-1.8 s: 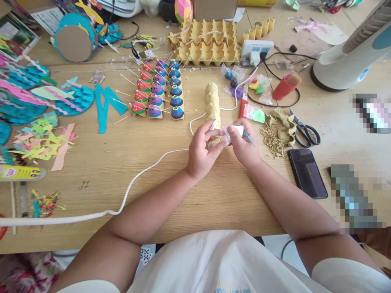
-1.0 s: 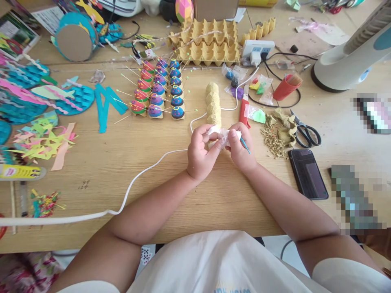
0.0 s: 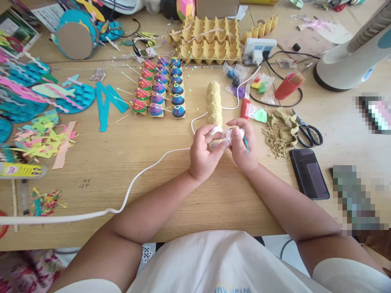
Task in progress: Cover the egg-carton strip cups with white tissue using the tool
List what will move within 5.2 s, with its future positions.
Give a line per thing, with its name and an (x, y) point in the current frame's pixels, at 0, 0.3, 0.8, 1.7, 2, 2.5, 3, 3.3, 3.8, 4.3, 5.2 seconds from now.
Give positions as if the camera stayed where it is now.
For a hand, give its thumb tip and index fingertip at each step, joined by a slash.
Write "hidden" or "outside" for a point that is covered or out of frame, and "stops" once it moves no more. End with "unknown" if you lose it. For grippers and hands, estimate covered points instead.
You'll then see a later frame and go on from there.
thin blue sculpting tool: (246, 142) (246, 143) (248, 140) (245, 137) (246, 136) (248, 138) (250, 138) (257, 128) (253, 140) (242, 144) (252, 149)
small clear bag of white material: (228, 136) (228, 136) (230, 135) (229, 128) (230, 127) (232, 129) (235, 130) (246, 120) (250, 124) (256, 129) (256, 129)
small soft white piece: (215, 130) (215, 134) (217, 130) (205, 122) (203, 122) (201, 122) (206, 125) (212, 129) (221, 136) (221, 135) (218, 140)
left hand: (229, 145)/(215, 126) (229, 143)/(216, 131) (227, 141)/(214, 133) (224, 142)/(205, 118) (220, 137)/(201, 118) (217, 136)/(198, 117) (221, 137)/(206, 120) (218, 132)/(212, 127) (226, 136)/(222, 136) (226, 138)/(223, 134) (222, 139)/(222, 144)
right hand: (233, 126)/(226, 126) (233, 127)/(227, 127) (235, 123)/(226, 126) (231, 125)/(228, 125) (230, 127)/(230, 126) (227, 131)/(227, 129) (228, 128)/(228, 131) (242, 116)/(248, 117) (244, 120)/(235, 128) (220, 134)/(225, 140) (243, 124)/(229, 141)

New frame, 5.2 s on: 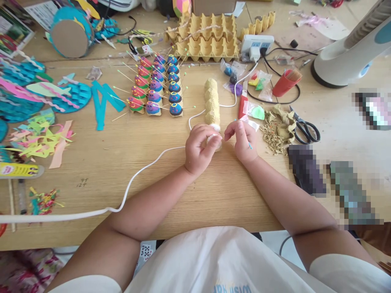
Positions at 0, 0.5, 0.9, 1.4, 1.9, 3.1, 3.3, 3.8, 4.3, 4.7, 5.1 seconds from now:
thin blue sculpting tool: (249, 145) (247, 145) (241, 140) (243, 134) (238, 138) (238, 139) (240, 139) (235, 143) (240, 137) stops
small soft white piece: (215, 137) (215, 129) (225, 127) (223, 125) (223, 124) (224, 126) (224, 126) (223, 128) (223, 127) (216, 127) (217, 127)
left hand: (219, 135)/(219, 141) (217, 132)/(220, 127) (223, 137)/(225, 120) (207, 136)/(226, 124) (201, 135)/(225, 123) (208, 144)/(232, 130) (210, 144)/(232, 128) (209, 142)/(231, 132) (211, 143)/(231, 131) (210, 140)/(230, 128) (208, 137)/(229, 129)
right hand: (239, 120)/(226, 138) (235, 122)/(225, 138) (220, 128)/(219, 132) (223, 127)/(227, 123) (220, 130)/(218, 122) (221, 131)/(228, 137) (227, 128)/(230, 137) (218, 134)/(227, 139) (230, 124)/(232, 136) (234, 119)/(233, 134) (228, 122)/(227, 133)

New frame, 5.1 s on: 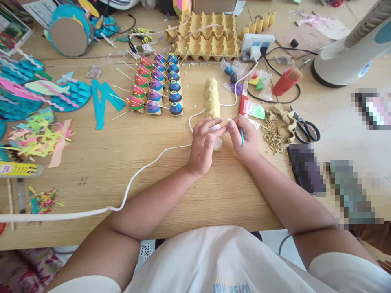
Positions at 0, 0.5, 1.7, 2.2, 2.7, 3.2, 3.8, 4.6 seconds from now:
left hand: (209, 136)/(230, 129) (207, 135)/(227, 130) (218, 140)/(230, 130) (213, 138)/(229, 121) (213, 135)/(228, 122) (211, 135)/(228, 130) (208, 132)/(226, 131) (206, 131)/(224, 135)
right hand: (229, 121)/(228, 132) (231, 122)/(229, 131) (230, 121)/(231, 135) (228, 117)/(229, 135) (225, 122)/(229, 134) (227, 121)/(230, 133) (221, 125)/(231, 136) (223, 125)/(233, 138)

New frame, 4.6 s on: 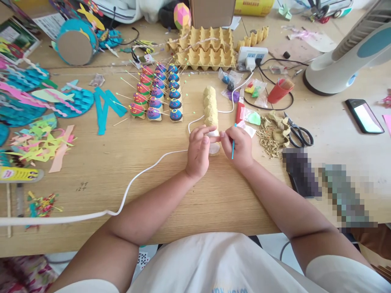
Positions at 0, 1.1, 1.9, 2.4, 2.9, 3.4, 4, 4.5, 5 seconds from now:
thin blue sculpting tool: (233, 144) (236, 145) (244, 144) (242, 146) (242, 146) (241, 145) (244, 145) (244, 144) (243, 136)
small soft white piece: (215, 134) (216, 134) (220, 134) (218, 135) (218, 134) (219, 134) (219, 135) (224, 131) (228, 125)
left hand: (205, 137)/(222, 140) (206, 135)/(222, 136) (221, 139)/(218, 130) (220, 137)/(220, 132) (219, 135)/(219, 132) (217, 137)/(221, 132) (217, 136)/(219, 130) (199, 132)/(219, 130) (217, 137)/(217, 134)
right hand: (221, 130)/(231, 143) (225, 127)/(229, 141) (224, 128)/(227, 145) (221, 132)/(225, 146) (222, 132)/(222, 146) (221, 131)/(224, 146) (225, 130)/(223, 146) (226, 128)/(221, 140) (224, 126)/(222, 128)

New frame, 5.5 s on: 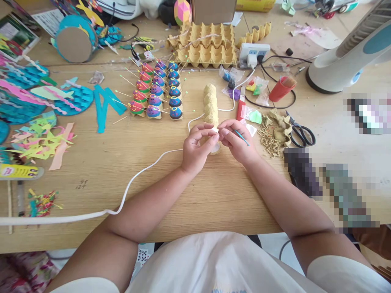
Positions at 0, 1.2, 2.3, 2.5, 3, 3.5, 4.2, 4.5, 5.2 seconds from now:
thin blue sculpting tool: (241, 136) (242, 143) (232, 145) (240, 142) (245, 132) (241, 121) (250, 130) (228, 139) (236, 142)
small soft white piece: (216, 130) (217, 133) (213, 133) (214, 129) (221, 130) (229, 130) (198, 123) (210, 132) (219, 131)
left hand: (217, 136)/(216, 135) (214, 134)/(220, 133) (208, 132)/(215, 133) (209, 131)/(213, 128) (199, 124)/(198, 123) (221, 137)/(218, 129) (191, 121)/(198, 125) (205, 127)/(209, 132) (217, 135)/(218, 127)
right hand: (220, 129)/(219, 129) (220, 132)/(216, 135) (218, 132)/(214, 135) (226, 123)/(226, 132) (233, 114)/(234, 125) (242, 111)/(229, 124) (240, 115)/(234, 114) (207, 142)/(207, 129) (219, 134)/(212, 132)

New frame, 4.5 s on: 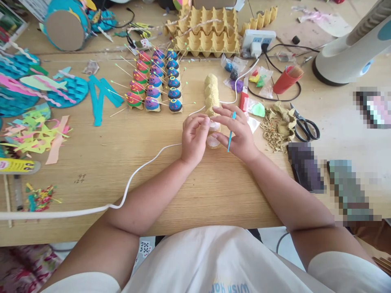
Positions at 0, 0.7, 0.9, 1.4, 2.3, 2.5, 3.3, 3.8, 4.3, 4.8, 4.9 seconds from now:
thin blue sculpting tool: (231, 133) (239, 135) (238, 135) (241, 138) (242, 135) (242, 136) (244, 128) stops
small soft white piece: (211, 125) (221, 123) (222, 125) (220, 126) stops
left hand: (207, 119)/(210, 125) (219, 127)/(220, 119) (221, 129)/(221, 120) (215, 128)/(218, 123) (222, 131)/(221, 123) (220, 130)/(222, 123) (220, 127)/(220, 121) (221, 127)/(222, 121) stops
right hand: (208, 135)/(209, 122) (222, 127)/(214, 125) (219, 132)/(216, 125) (224, 125)/(219, 137) (224, 124)/(220, 132) (225, 124)/(221, 134) (225, 123)/(231, 122) (225, 124)/(231, 122) (225, 125)/(232, 123) (225, 122)/(232, 122) (224, 122)/(232, 122)

